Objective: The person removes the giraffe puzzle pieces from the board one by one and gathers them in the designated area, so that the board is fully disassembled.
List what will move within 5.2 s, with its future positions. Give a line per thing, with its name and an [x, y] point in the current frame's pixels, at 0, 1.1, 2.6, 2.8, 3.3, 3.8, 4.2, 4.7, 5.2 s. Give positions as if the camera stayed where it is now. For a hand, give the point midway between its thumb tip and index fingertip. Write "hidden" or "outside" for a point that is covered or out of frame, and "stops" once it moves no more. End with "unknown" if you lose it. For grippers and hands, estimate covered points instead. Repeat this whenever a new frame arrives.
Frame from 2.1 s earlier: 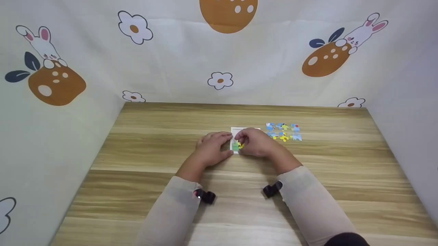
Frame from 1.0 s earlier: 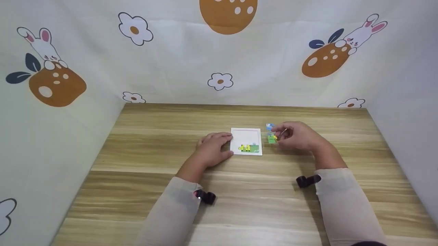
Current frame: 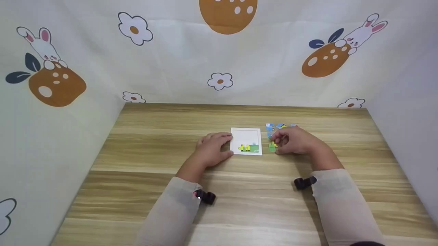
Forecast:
yellow and green giraffe-legs puzzle piece: [244, 148] [244, 148] [244, 148] [246, 146] [271, 139] [288, 143] [286, 147] [285, 147] hidden
right hand: [272, 150] [243, 150] [242, 152] [243, 149] [268, 142] [285, 145] [284, 149] [283, 150] [270, 146]

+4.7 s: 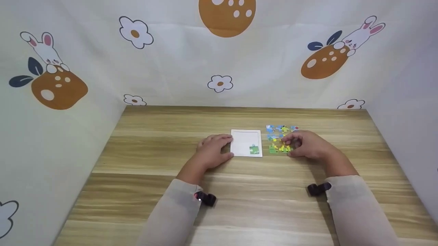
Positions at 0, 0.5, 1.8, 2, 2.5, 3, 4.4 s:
green corner puzzle piece: [255, 150] [255, 150] [255, 150] [255, 149] [254, 149] [264, 141] [299, 148]
right hand: [283, 151] [271, 147] [252, 153] [252, 153] [252, 152] [263, 145] [297, 151]

